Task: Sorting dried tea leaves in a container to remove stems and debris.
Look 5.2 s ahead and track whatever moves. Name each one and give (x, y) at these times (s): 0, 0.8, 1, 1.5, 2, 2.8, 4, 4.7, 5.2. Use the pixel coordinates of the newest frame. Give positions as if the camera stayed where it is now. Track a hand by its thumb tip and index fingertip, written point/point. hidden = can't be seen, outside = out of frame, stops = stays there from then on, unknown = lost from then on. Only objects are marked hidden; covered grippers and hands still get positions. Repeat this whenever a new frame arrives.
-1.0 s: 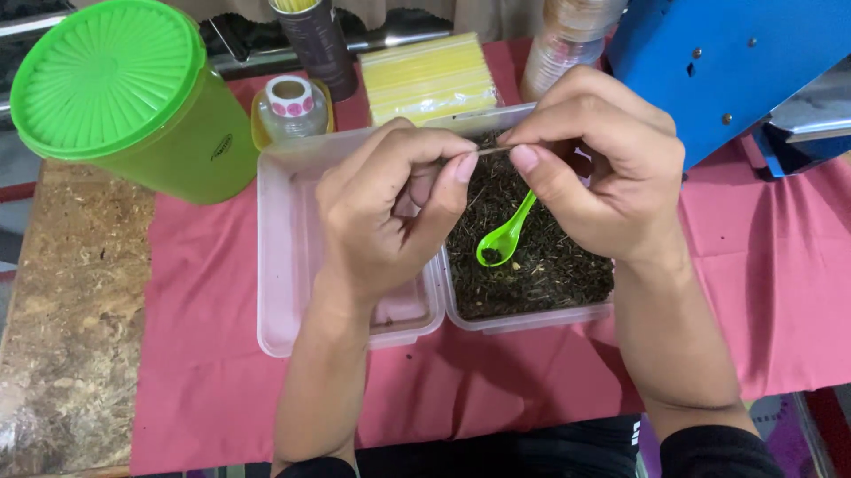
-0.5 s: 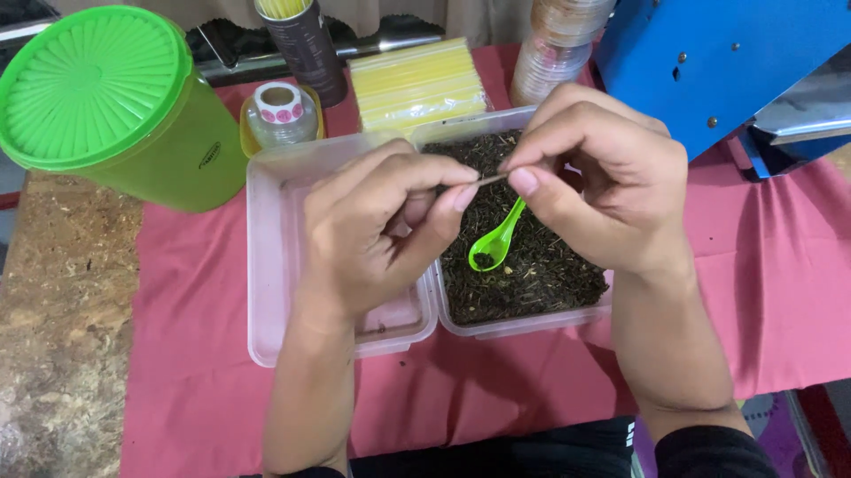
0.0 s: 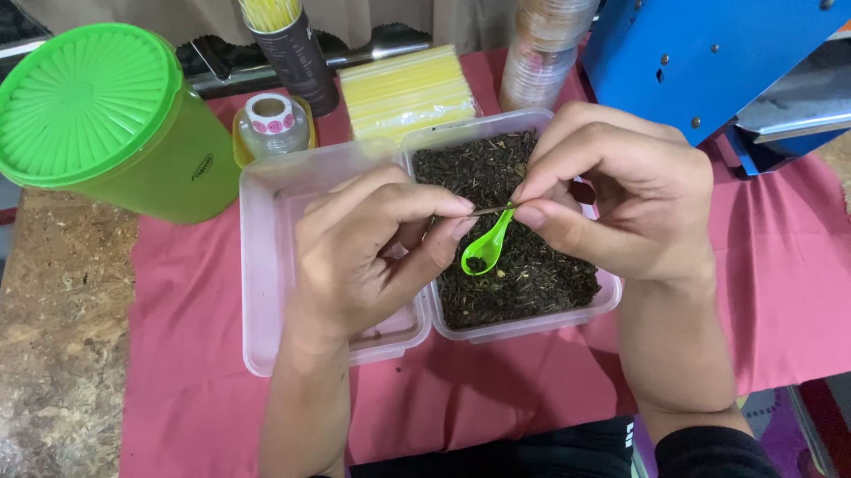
thin brown tea stem: (489, 210) (470, 189) (465, 185) hidden hidden hidden hidden hidden hidden
green plastic spoon: (492, 240) (492, 240) (492, 240) (492, 240) (492, 240) (492, 240) (492, 240) (527, 249) (541, 254)
left hand: (469, 217)/(466, 203) (434, 172)/(435, 166) (442, 181)/(439, 188) (409, 151)/(416, 171) (404, 151)/(409, 175) (336, 253)/(342, 256) (342, 262)/(342, 260) (466, 236)/(458, 235) (463, 236)/(451, 237)
right hand: (516, 206)/(521, 192) (524, 124)/(517, 147) (484, 174)/(504, 190) (554, 120)/(536, 187) (574, 100)/(558, 165) (378, 243)/(372, 228) (399, 241)/(398, 229) (514, 223)/(518, 199) (508, 251)/(507, 240)

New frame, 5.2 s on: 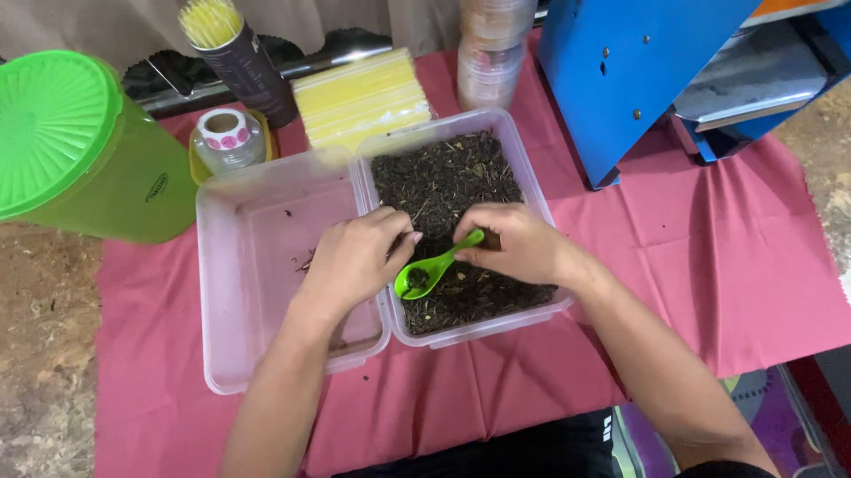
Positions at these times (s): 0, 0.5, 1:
green plastic spoon: (440, 263) (425, 272) (472, 194)
right hand: (459, 253)/(457, 242) (451, 252)/(441, 255) (489, 193)/(481, 187)

